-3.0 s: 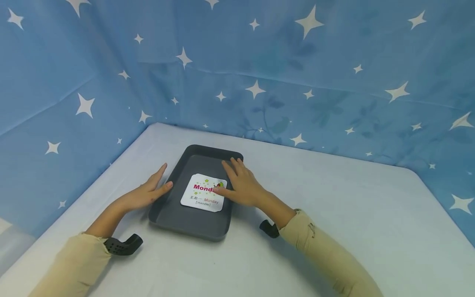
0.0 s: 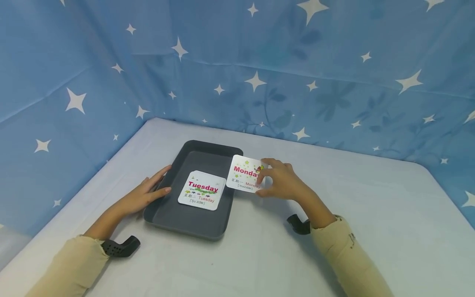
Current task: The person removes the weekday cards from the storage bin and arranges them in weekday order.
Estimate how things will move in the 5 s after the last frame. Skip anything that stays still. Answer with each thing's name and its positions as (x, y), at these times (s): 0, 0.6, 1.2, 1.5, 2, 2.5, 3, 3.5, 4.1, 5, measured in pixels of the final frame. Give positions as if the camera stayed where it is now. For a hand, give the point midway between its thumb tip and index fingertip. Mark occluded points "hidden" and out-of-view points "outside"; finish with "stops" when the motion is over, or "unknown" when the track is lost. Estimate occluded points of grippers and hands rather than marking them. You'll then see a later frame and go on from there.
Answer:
Monday card: (247, 174) (259, 177) (256, 184) stops
Tuesday card: (202, 191) (202, 191) (202, 191) (202, 191) (202, 191) (202, 191) (201, 188) (208, 175) (241, 176) (292, 189)
right hand: (262, 191) (273, 191) (270, 195) (269, 196) (248, 175) (206, 187) (208, 189) (217, 181) (251, 182) (305, 199)

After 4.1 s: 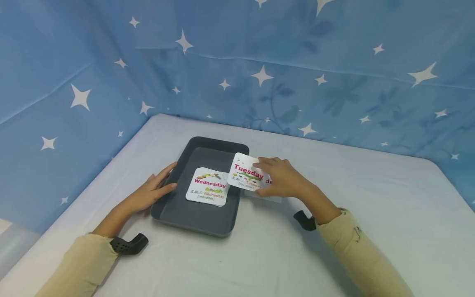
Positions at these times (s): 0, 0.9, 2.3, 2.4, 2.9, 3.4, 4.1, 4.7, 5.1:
Tuesday card: (249, 173) (300, 187) (302, 190) stops
right hand: (258, 180) (313, 197) (313, 203) (313, 203) (312, 202) (305, 191) (228, 175) (214, 188) (215, 188)

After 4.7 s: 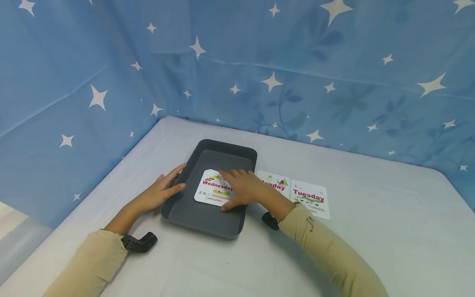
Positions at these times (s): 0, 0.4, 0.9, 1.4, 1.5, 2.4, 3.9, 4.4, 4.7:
Wednesday card: (217, 188) (217, 188) (217, 183) (233, 173) (236, 172) (307, 186) (355, 209) stops
right hand: (223, 190) (224, 190) (224, 187) (243, 182) (245, 182) (315, 199) (361, 215) (357, 210) (318, 188)

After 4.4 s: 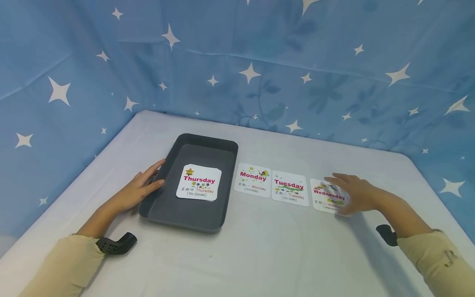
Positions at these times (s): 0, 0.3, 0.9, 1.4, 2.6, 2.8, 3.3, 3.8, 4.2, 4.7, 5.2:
Thursday card: (199, 182) (199, 182) (199, 182) (199, 182) (198, 183) (198, 182) (198, 182) (204, 174) (229, 181) (247, 198) (249, 212)
right hand: (333, 196) (297, 178) (229, 173) (208, 177) (203, 187) (204, 188) (204, 188) (211, 182) (235, 191) (253, 209) (256, 222)

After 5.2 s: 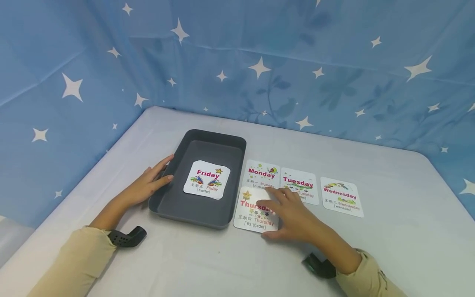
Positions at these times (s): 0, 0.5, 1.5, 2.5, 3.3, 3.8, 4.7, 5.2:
Friday card: (207, 180) (207, 180) (207, 180) (204, 180) (206, 178) (207, 173) (268, 202) (298, 219)
right hand: (263, 220) (260, 225) (237, 177) (212, 182) (211, 182) (215, 183) (278, 212) (306, 226)

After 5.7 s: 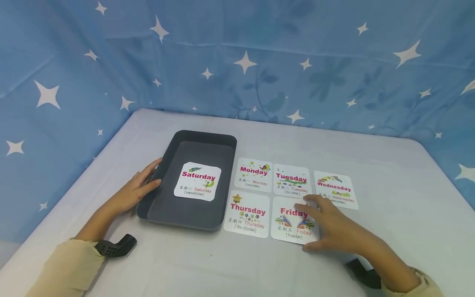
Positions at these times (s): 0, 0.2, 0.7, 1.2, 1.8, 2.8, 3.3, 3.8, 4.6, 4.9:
right hand: (302, 228) (303, 228) (302, 230) (302, 230) (298, 218) (203, 181) (203, 186) stops

